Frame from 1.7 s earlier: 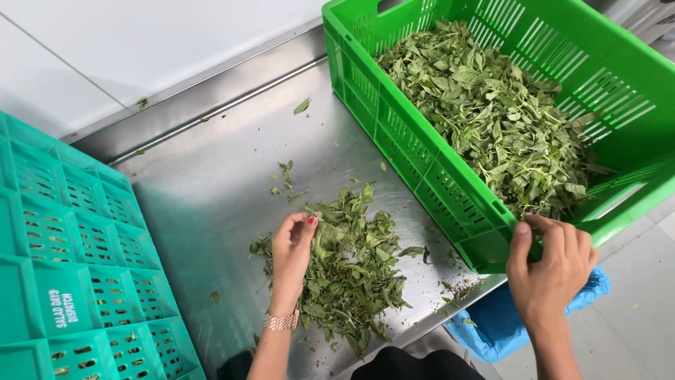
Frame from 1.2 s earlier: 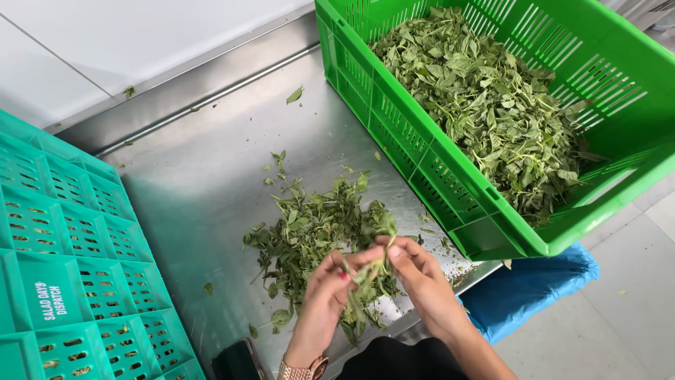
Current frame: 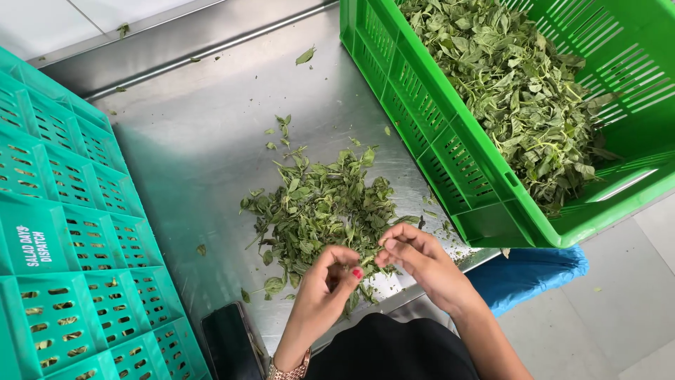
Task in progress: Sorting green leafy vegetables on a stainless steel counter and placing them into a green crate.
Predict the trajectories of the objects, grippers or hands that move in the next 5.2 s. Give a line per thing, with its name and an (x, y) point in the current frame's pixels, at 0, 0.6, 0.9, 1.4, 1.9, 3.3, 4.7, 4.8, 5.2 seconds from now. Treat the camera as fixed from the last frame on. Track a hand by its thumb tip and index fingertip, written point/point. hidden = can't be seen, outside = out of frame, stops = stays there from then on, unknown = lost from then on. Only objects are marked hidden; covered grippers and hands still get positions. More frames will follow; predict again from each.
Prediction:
long-stemmed basil sprig: (369, 260) (365, 263) (336, 282) (337, 290) (343, 313) (351, 291) (351, 304) (347, 304) (355, 288)
left hand: (358, 271)/(359, 261) (356, 268)/(353, 272) (324, 265)/(328, 263) (314, 255)/(324, 258) (335, 262)/(339, 261) (303, 248)/(313, 241) (320, 250)/(330, 251) (324, 249)/(337, 249) (355, 271)/(357, 258)
right hand: (390, 244)/(382, 245) (364, 267)/(360, 260) (389, 296)/(400, 305) (435, 236)/(434, 226) (364, 288)/(351, 281) (376, 255)/(378, 265) (363, 293)/(350, 288) (360, 309)/(350, 304) (358, 299)/(353, 296)

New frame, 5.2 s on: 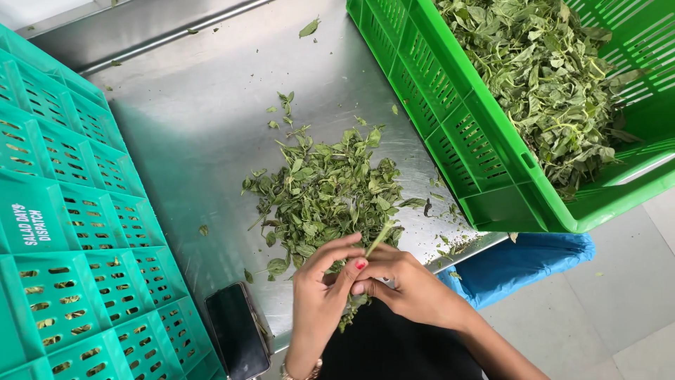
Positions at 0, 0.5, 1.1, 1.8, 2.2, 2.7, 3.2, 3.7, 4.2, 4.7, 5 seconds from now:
long-stemmed basil sprig: (359, 277) (349, 273) (262, 253) (331, 276) (317, 289) (338, 277) (294, 266) (365, 262) (465, 299) hidden hidden
left hand: (359, 259)/(360, 246) (341, 264)/(338, 263) (256, 242)/(263, 237) (329, 261)/(336, 264) (318, 262)/(328, 251) (376, 286)/(367, 263) (322, 265)/(326, 261) (377, 278)/(371, 266) (388, 297)/(388, 271) (359, 213)/(349, 211) (353, 220)/(355, 218)
right hand: (361, 288)/(356, 284) (355, 287)/(352, 281) (344, 311)/(346, 314) (344, 290)/(346, 287) (368, 303)/(372, 312) (400, 254)/(391, 264) (418, 281)/(418, 276) (381, 266)/(355, 245) (491, 276)/(478, 274) (495, 263)/(490, 259) (465, 262)/(464, 255)

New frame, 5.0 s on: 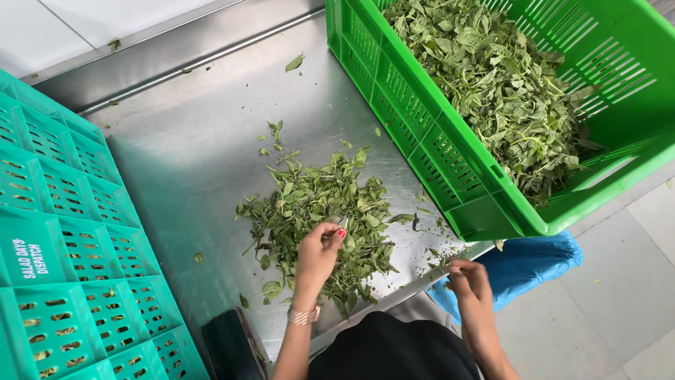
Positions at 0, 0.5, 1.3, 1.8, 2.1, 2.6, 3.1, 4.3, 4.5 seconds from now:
forked basil sprig: (342, 229) (365, 260) (362, 260) (369, 266) (353, 273) (386, 296) (371, 294) (350, 297) (379, 292)
left hand: (342, 236)/(344, 233) (358, 260)/(362, 250) (330, 248)/(340, 251) (342, 255)/(349, 253) (356, 261)/(358, 241) (363, 258)/(373, 242) (344, 249)/(361, 251) (349, 267)/(355, 250) (375, 285)/(375, 255)
right hand: (453, 269)/(452, 263) (368, 253)/(366, 249) (390, 239)/(382, 240) (367, 271)/(367, 263) (507, 188)/(533, 166) (386, 267)/(372, 269) (366, 270)/(348, 286) (503, 171)/(528, 144) (427, 261)/(417, 232)

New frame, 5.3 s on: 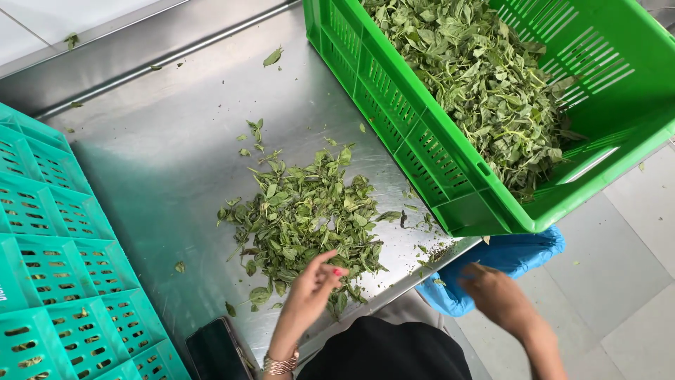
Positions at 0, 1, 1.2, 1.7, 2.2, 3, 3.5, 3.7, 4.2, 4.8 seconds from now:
small bunch of basil leaves: hidden (341, 177) (349, 204) (282, 198) (309, 210) (314, 238) (318, 251) (317, 254) (341, 270) hidden
broad basil leaf: hidden hidden hidden hidden hidden (276, 234) (270, 275) (296, 282) hidden hidden
left hand: (338, 275)/(337, 254) (320, 270)/(325, 253) (320, 257)/(322, 240) (257, 235)/(252, 222) (278, 228)/(267, 205) (261, 238)/(267, 230) (262, 270)/(266, 266) (282, 274)/(286, 272) (311, 283)/(308, 272) (295, 282)/(295, 275)
right hand: (461, 283)/(462, 272) (351, 183)/(345, 175) (354, 202)/(340, 191) (285, 204)/(271, 192) (290, 221)/(291, 222) (301, 245)/(304, 242) (311, 260)/(314, 258) (312, 263)/(313, 261) (337, 251)/(338, 254) (474, 166)/(488, 152)

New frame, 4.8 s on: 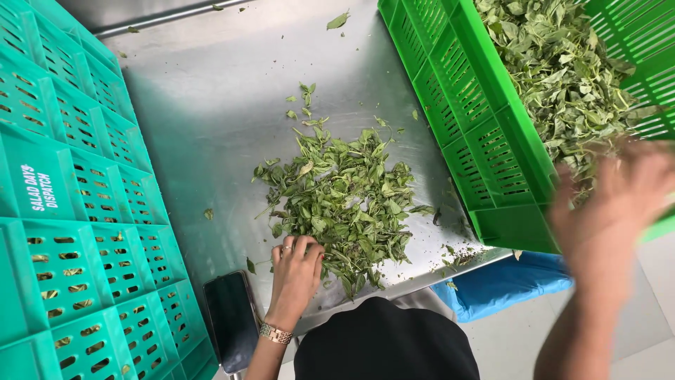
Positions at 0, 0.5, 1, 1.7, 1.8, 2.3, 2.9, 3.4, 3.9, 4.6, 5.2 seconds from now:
small basil sprig: (312, 247) (334, 247) (516, 164) hidden hidden hidden hidden hidden hidden hidden hidden
leafy basil sprig: hidden hidden (308, 215) (337, 211) (344, 216) (369, 231) (371, 251) (354, 236) (363, 233) (351, 247) (348, 279)
left hand: (320, 258)/(321, 250) (333, 258)/(330, 238) (315, 221)/(308, 204) (315, 218)/(322, 219) (319, 225)/(329, 223) (345, 234)/(349, 218) (364, 251)/(354, 210) (358, 248)/(346, 224) (357, 245)/(354, 237) (343, 241)/(347, 249) (352, 254)/(358, 254)
right hand: (549, 179)/(570, 167) (338, 253)/(337, 243) (537, 165)/(535, 164) (382, 220)/(376, 208) (376, 215)/(371, 199) (360, 244)/(362, 218) (366, 239)/(361, 231) (369, 229)/(368, 230) (369, 230)/(366, 230) (378, 224)/(366, 228) (379, 242)/(379, 238)

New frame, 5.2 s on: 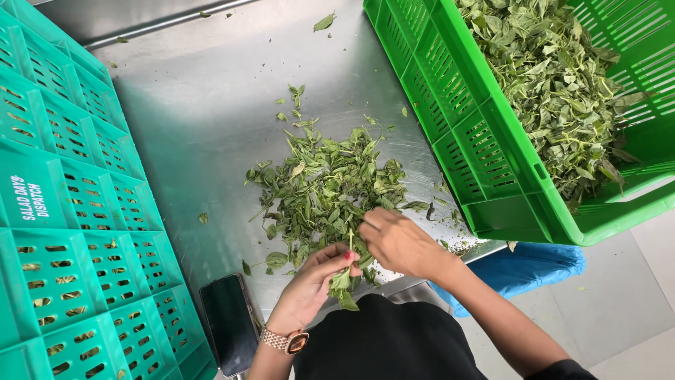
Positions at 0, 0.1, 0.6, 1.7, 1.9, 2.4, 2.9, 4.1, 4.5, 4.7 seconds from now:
leafy basil sprig: (344, 281) (338, 272) (379, 246) (346, 293) (360, 296) (364, 265) (357, 263) (349, 255) (313, 228) (336, 231)
left hand: (347, 255)/(353, 255) (338, 250)/(346, 249) (363, 256)/(364, 240) (363, 259)/(367, 263) (373, 262)/(377, 265) (334, 240)/(354, 231) (332, 247)/(347, 234) (331, 240)/(332, 221) (294, 228)/(302, 218) (316, 233)/(322, 225)
right hand: (373, 242)/(373, 239) (373, 233)/(375, 234) (372, 226)/(367, 234) (560, 166)/(585, 146) (393, 267)/(389, 246) (424, 279)/(424, 269) (368, 276)/(367, 261) (386, 284)/(387, 277) (449, 275)/(447, 271) (390, 269)/(386, 258)

